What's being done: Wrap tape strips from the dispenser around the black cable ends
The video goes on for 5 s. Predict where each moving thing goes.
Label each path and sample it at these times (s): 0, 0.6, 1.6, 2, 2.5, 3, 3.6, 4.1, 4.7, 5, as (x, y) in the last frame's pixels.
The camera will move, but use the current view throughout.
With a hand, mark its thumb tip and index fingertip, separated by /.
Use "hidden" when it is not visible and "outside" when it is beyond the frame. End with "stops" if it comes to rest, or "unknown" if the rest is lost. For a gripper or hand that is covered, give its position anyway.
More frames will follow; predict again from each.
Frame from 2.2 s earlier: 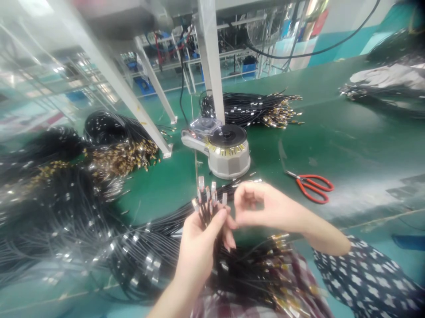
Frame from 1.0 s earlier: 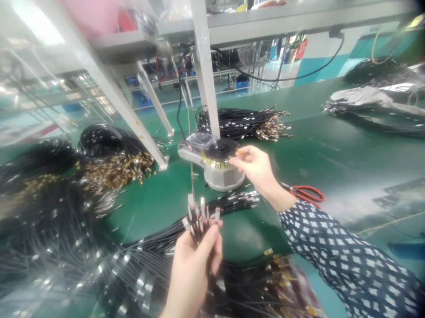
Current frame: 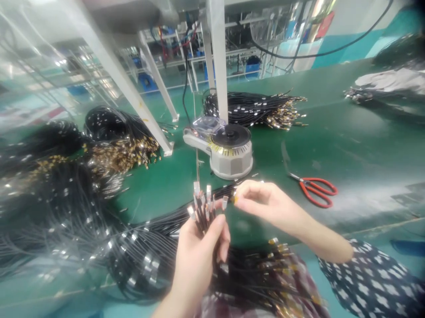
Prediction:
bunch of black cables with silver plugs: (205, 221) (206, 223) (205, 229) (204, 231) (199, 228) (200, 226) (200, 223) (199, 223) (202, 222) (202, 221)
yellow tape strip: (234, 201) (226, 209) (224, 203) (221, 210) (219, 209) stops
left hand: (225, 213)/(222, 206) (227, 216)/(225, 206) (227, 221)/(212, 205) (225, 221)/(214, 213) (222, 220)/(218, 215) (220, 217)/(216, 215) (222, 214)/(217, 215) (221, 213)/(216, 213) (223, 212)/(219, 215) (223, 213)/(219, 216)
right hand: (236, 203)/(241, 208) (230, 212)/(235, 219) (227, 210)/(232, 218) (224, 211)/(231, 219) (227, 207)/(224, 208) (229, 209)/(233, 216) (229, 210)/(233, 220) (227, 209)/(231, 217) (224, 209)/(231, 213) (224, 208)/(230, 213)

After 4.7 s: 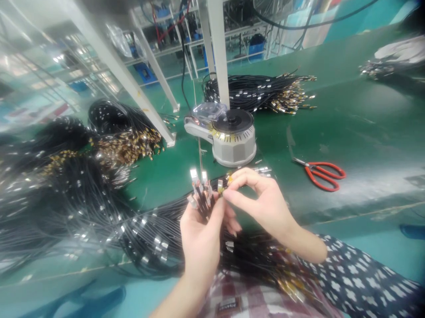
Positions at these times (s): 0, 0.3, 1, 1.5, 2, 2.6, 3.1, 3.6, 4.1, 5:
bunch of black cables with silver plugs: (205, 205) (205, 205) (206, 204) (203, 208) (201, 206) (204, 203) (206, 202) (213, 200) (212, 204) (203, 206)
left hand: (225, 195)/(221, 199) (225, 197)/(221, 199) (226, 197)/(222, 199) (223, 199)/(219, 200) (221, 199)/(223, 199) (229, 202)/(228, 209) (227, 202)/(231, 215) (235, 200)/(236, 207) (240, 202)/(233, 200) (230, 200)/(226, 195)
right hand: (226, 192)/(233, 196) (226, 192)/(232, 196) (227, 191)/(233, 195) (226, 191)/(231, 196) (223, 193)/(225, 196) (224, 193)/(228, 199) (222, 198)/(224, 198) (225, 195)/(229, 194) (228, 193)/(240, 204) (236, 200)/(241, 188)

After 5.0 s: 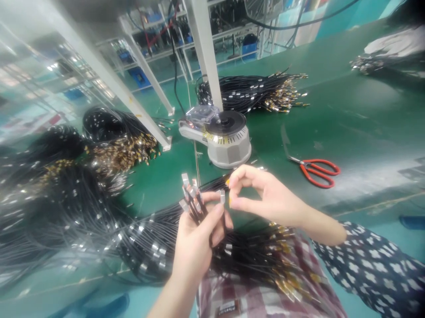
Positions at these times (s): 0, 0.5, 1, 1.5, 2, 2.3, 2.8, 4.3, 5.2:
bunch of black cables with silver plugs: (198, 210) (198, 210) (198, 209) (199, 210) (194, 209) (197, 209) (196, 216) (204, 211) (209, 210)
yellow tape strip: (230, 201) (226, 200) (225, 200) (225, 201) (219, 201) (221, 201) (219, 202) (220, 210) hidden
yellow tape strip: (228, 183) (227, 183) (227, 183) hidden hidden hidden hidden hidden (229, 168)
left hand: (224, 203)/(221, 198) (223, 204)/(224, 200) (223, 204)/(224, 199) (223, 205)/(224, 200) (218, 202)/(217, 201) (221, 202)/(221, 202) (225, 209)/(217, 212) (224, 218)/(224, 233) (231, 216)/(235, 214)
right hand: (230, 203)/(234, 191) (229, 204)/(234, 192) (228, 204)/(233, 190) (228, 201)/(234, 192) (229, 196)/(230, 188) (224, 193)/(224, 197) (227, 190)/(225, 195) (217, 208)/(221, 207) (234, 191)/(226, 188)

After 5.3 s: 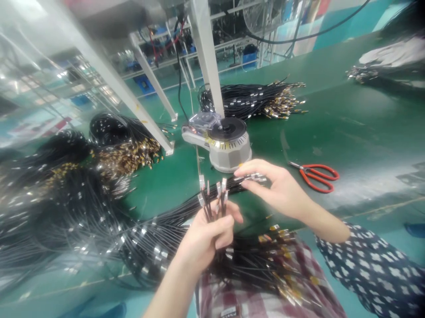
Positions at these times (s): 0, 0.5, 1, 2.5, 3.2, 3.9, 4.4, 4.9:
bunch of black cables with silver plugs: (214, 211) (198, 212) (206, 216) (209, 218) (209, 218) (205, 217) stops
yellow tape strip: (240, 165) (239, 179) (237, 197) (229, 206) stops
left hand: (236, 217)/(237, 214) (219, 203)/(217, 207) (231, 208)/(227, 215) (231, 213)/(226, 203) (230, 212)/(227, 202) (225, 207)/(226, 203) (228, 211)/(223, 212) (230, 208)/(230, 211)
right hand: (243, 183)/(236, 177) (233, 199)/(238, 207) (244, 185)/(251, 190) (233, 208)/(238, 212) (232, 206)/(238, 211) (231, 205)/(240, 214) (230, 204)/(231, 208) (227, 203)/(235, 212)

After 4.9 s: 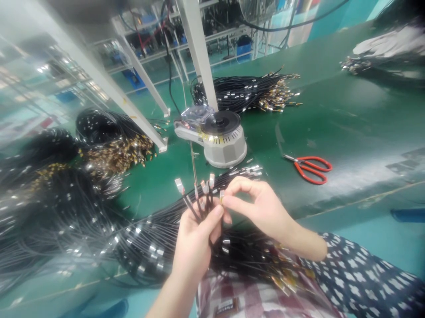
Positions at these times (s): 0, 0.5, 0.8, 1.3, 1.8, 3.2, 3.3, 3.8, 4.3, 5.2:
bunch of black cables with silver plugs: (201, 211) (205, 209) (207, 207) (199, 206) (204, 210) (236, 230) (238, 234) (239, 240) (219, 217) (191, 218)
red-handled scissors: (307, 166) (307, 166) (307, 166) (307, 166) (307, 166) (317, 220) (319, 223) (316, 229) (309, 200) (303, 170)
left hand: (224, 203)/(224, 206) (229, 210)/(226, 219) (227, 206)/(227, 204) (215, 196)/(215, 199) (227, 200)/(231, 206) (257, 227)/(262, 229) (258, 229)/(263, 233) (257, 231)/(263, 238) (237, 207)/(241, 206) (208, 204)/(213, 205)
right hand: (221, 198)/(229, 207) (224, 210)/(229, 210) (228, 184)/(226, 193) (223, 175)/(218, 186) (224, 179)/(221, 194) (312, 234)/(318, 227) (309, 230)/(334, 228) (307, 231)/(339, 225) unknown

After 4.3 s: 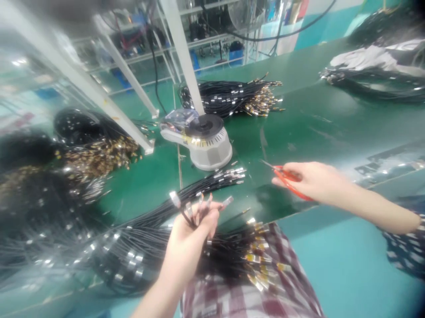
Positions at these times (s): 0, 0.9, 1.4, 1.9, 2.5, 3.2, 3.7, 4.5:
bunch of black cables with silver plugs: (197, 221) (168, 223) (168, 223) (172, 219) (174, 218) (171, 222) (178, 223) (181, 222)
red-handled scissors: (284, 203) (282, 174) stops
yellow tape strip: hidden hidden hidden (202, 140) (202, 142) (199, 132) (206, 200) hidden
left hand: (216, 210)/(220, 210) (186, 208)/(193, 209) (185, 212)/(194, 216) (187, 210)/(197, 215) (188, 210)/(198, 216) (187, 212)/(198, 215) (199, 210)/(200, 206) (204, 209)/(202, 213)

